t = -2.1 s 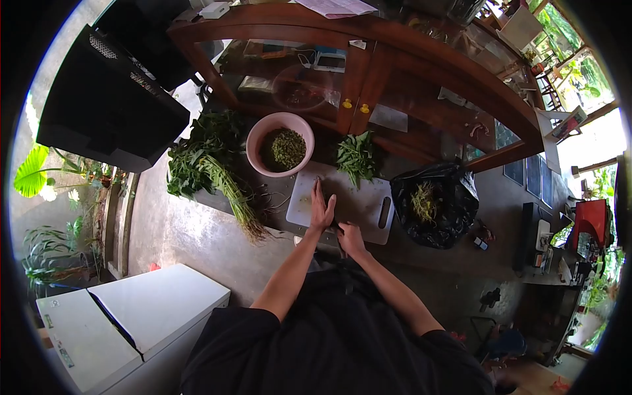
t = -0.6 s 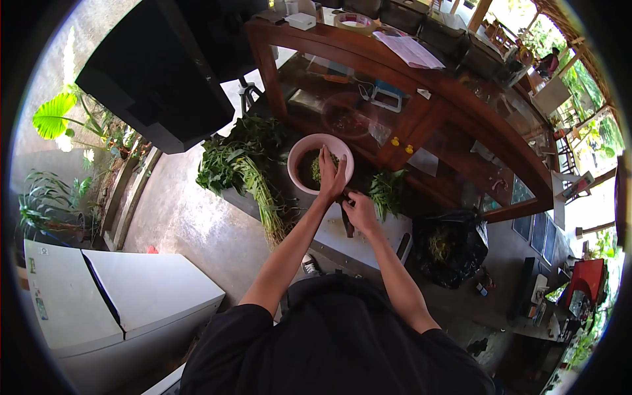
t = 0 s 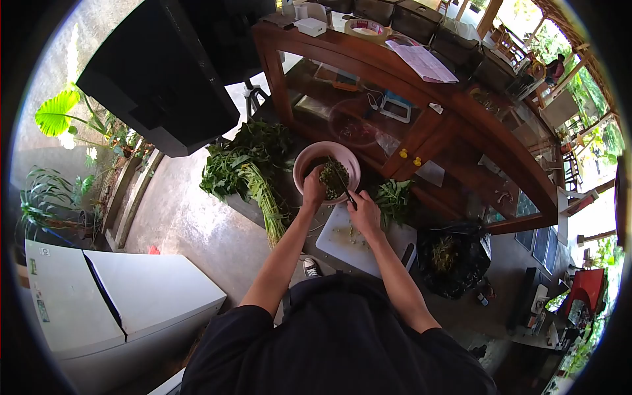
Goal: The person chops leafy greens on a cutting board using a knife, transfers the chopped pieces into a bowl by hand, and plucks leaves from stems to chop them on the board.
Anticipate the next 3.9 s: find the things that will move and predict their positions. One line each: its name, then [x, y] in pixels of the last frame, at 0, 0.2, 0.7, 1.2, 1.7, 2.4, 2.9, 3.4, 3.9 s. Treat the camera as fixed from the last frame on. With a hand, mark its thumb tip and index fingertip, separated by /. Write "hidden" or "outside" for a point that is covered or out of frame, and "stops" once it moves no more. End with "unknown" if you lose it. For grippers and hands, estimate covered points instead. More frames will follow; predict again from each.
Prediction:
kitchen knife with dark handle: [346, 192] [346, 191] [346, 197] [366, 217] [370, 258] [376, 238] [384, 227] [382, 244] [397, 251]
small heap of chopped greens: [351, 235] [351, 235] [351, 235] [351, 235] [351, 235] [351, 235] [363, 225] [359, 236] hidden
left hand: [319, 178]/[323, 163] [320, 178]/[325, 165] [327, 180]/[326, 170] [339, 193]/[343, 186] [348, 245]/[352, 236] [349, 220]/[353, 217] [353, 214]/[360, 208] [351, 238]/[358, 229] [372, 234]/[384, 223]
right hand: [350, 201]/[351, 189] [350, 202]/[351, 190] [352, 206]/[353, 194] [374, 232]/[375, 223] [384, 265]/[382, 258] [385, 244]/[382, 237] [391, 234]/[388, 227] [390, 252]/[387, 247] [404, 258]/[402, 250]

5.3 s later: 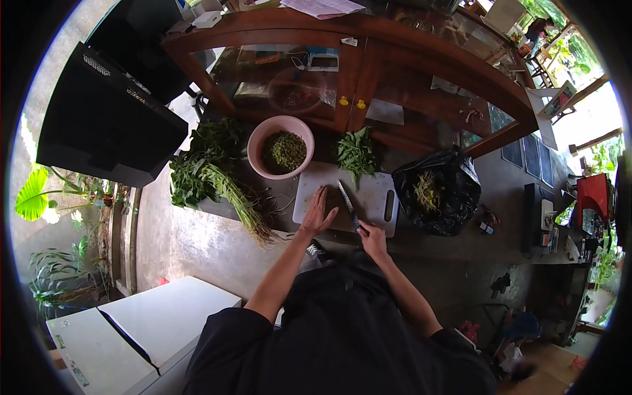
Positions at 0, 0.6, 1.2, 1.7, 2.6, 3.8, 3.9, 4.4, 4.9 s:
kitchen knife with dark handle: [353, 213] [332, 222] [343, 219] [344, 203] [309, 158] [347, 188] [354, 194] [361, 198] [360, 196]
small heap of chopped greens: [329, 210] hidden hidden hidden [296, 149] hidden hidden hidden hidden
right hand: [359, 228]/[361, 219] [338, 228]/[339, 226] [348, 226]/[349, 223] [350, 208]/[347, 201] [318, 168]/[315, 157] [356, 193]/[354, 186] [364, 200]/[363, 193] [372, 207]/[371, 200] [340, 233]/[340, 228]

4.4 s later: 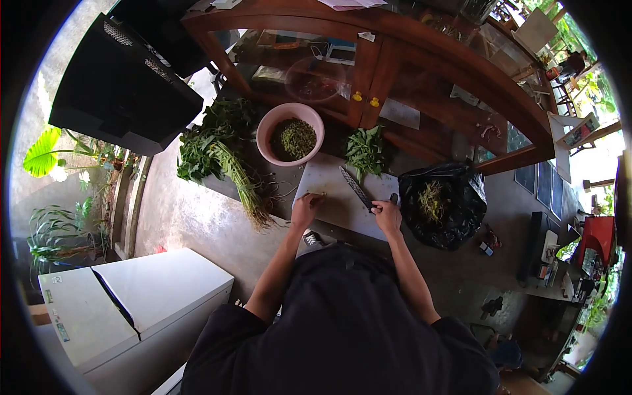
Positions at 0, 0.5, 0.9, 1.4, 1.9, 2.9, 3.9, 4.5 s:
left hand: [321, 199]/[320, 194] [314, 200]/[312, 193] [313, 202]/[312, 193] [311, 196]/[316, 185] [317, 193]/[322, 186] [293, 151]/[293, 148] [345, 193]/[345, 190] [361, 171]/[365, 160]
right hand: [373, 208]/[373, 200] [336, 228]/[337, 224] [333, 229]/[335, 225] [332, 198]/[332, 194] [331, 194]/[328, 186] [303, 143]/[303, 142] [369, 203]/[370, 203] [368, 207]/[374, 198]

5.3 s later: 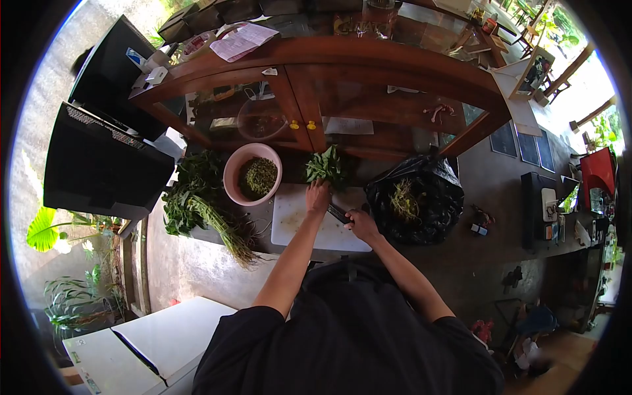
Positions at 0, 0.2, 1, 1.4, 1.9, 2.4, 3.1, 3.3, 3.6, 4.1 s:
leafy green sprigs: [325, 178] [325, 178] [335, 201] [332, 202] [339, 194] [345, 193] [347, 198] [344, 199] stops
left hand: [330, 187]/[329, 182] [330, 188]/[329, 184] [325, 205]/[324, 207] [321, 204]/[324, 203] [320, 192]/[322, 193] [335, 185]/[337, 181] [342, 195]/[344, 191] [333, 191]/[334, 190] [328, 191]/[329, 191] [332, 192]/[330, 193]
right hand: [346, 224]/[349, 214] [345, 225]/[349, 213] [349, 208]/[349, 197] [342, 199]/[338, 195] [354, 194]/[352, 191] [358, 193]/[353, 188] [356, 194]/[354, 192] [359, 193]/[359, 192] [364, 193]/[364, 193] [355, 195]/[354, 193]

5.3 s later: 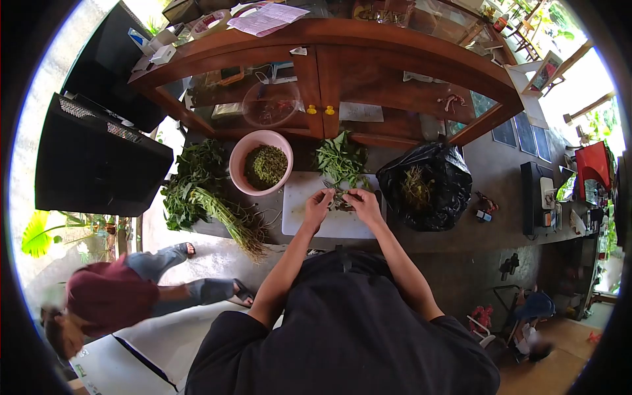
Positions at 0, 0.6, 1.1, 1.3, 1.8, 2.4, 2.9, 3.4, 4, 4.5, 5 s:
kitchen knife with dark handle: [349, 202] [349, 202] [357, 203] [355, 205] [350, 209] [345, 216] [347, 216] [350, 216] [349, 212] [348, 215] [343, 214]
leafy green sprigs: [339, 199] [336, 197] [331, 205] [329, 206] [324, 208] stops
left hand: [331, 189]/[335, 192] [335, 183]/[335, 187] [340, 193]/[338, 194] [328, 201]/[326, 199] [317, 206]/[317, 204] stops
right hand: [345, 194]/[345, 192] [366, 187]/[365, 183] [367, 218]/[371, 207] [367, 217]/[371, 207] [360, 219]/[364, 208] [364, 228]/[353, 212] [369, 229]/[352, 213] [368, 229]/[352, 215] [366, 226]/[351, 210] [369, 229]/[352, 212] [362, 227]/[346, 211]

